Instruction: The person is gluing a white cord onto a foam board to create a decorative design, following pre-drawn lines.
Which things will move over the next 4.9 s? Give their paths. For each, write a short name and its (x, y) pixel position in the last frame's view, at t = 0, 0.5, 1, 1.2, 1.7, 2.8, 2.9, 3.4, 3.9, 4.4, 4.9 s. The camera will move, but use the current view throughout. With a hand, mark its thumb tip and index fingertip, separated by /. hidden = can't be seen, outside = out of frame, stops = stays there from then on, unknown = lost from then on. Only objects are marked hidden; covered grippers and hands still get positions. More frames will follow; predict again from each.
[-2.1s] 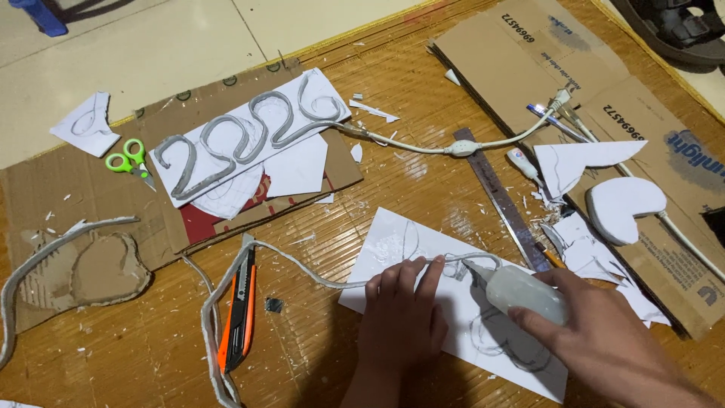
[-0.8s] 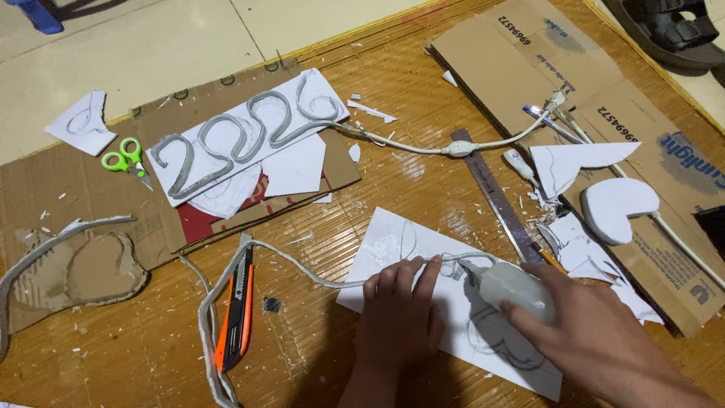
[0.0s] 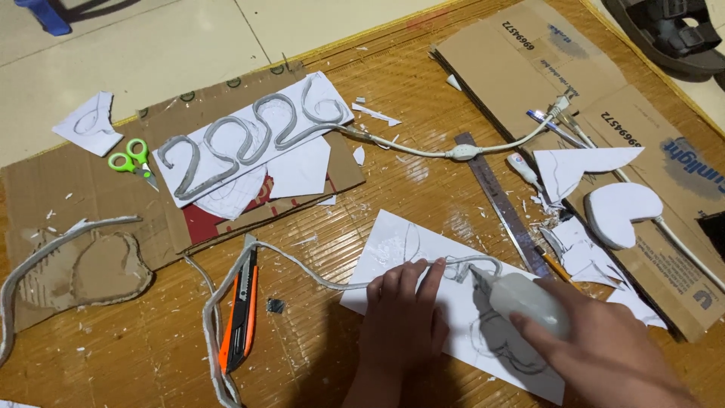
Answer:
translucent plastic glue bottle: (524, 300) (531, 300) (530, 299) (531, 302) (523, 300) (489, 308) (483, 307) (479, 309) (516, 318) (486, 313) (476, 309)
left hand: (439, 311)/(437, 262) (438, 312)/(442, 264) (438, 312)/(440, 264) (439, 312)/(441, 264) (441, 315)/(442, 267) (435, 318)/(435, 290) (435, 318)/(434, 293) stops
right hand: (518, 320)/(543, 287) (531, 320)/(553, 292) (530, 313)/(546, 288) (527, 324)/(552, 289) (515, 325)/(550, 288) (492, 315)/(530, 287) (488, 311)/(527, 284) (483, 302)/(520, 277) (527, 327)/(558, 304) (503, 315)/(535, 295) (495, 302)/(526, 282)

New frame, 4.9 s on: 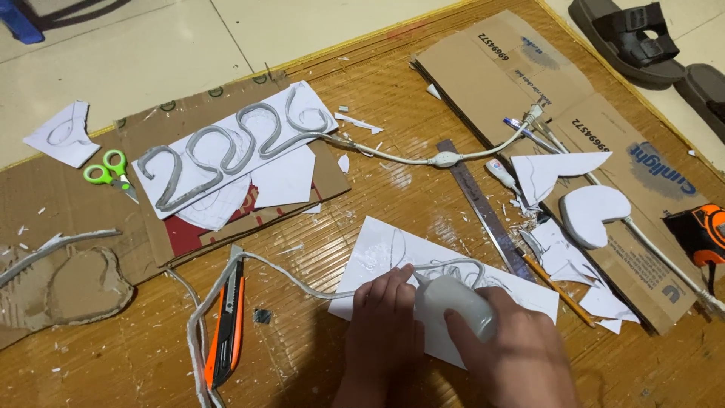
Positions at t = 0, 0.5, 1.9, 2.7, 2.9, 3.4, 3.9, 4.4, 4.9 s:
translucent plastic glue bottle: (453, 305) (470, 305) (507, 305) (539, 238) (527, 221) (480, 202) (458, 200) (453, 201) (471, 192)
left hand: (410, 315)/(412, 294) (409, 319)/(410, 293) (426, 315)/(418, 267) (426, 311)/(421, 265) stops
right hand: (471, 297)/(498, 277) (489, 290)/(512, 273) (533, 303)/(546, 286) (560, 239)/(552, 220) (544, 217)/(534, 205) (491, 196)/(484, 186) (465, 196)/(456, 175) (458, 207)/(445, 178) (480, 196)/(474, 154)

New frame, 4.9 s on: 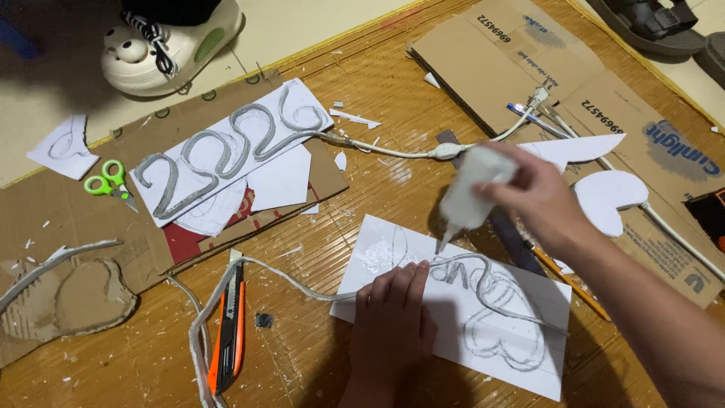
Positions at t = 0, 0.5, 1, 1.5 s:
translucent plastic glue bottle: (475, 189) (545, 203) (538, 288) (518, 304)
right hand: (484, 194)/(478, 149) (566, 188)/(571, 174) (559, 274)/(570, 275) (551, 291)/(547, 292)

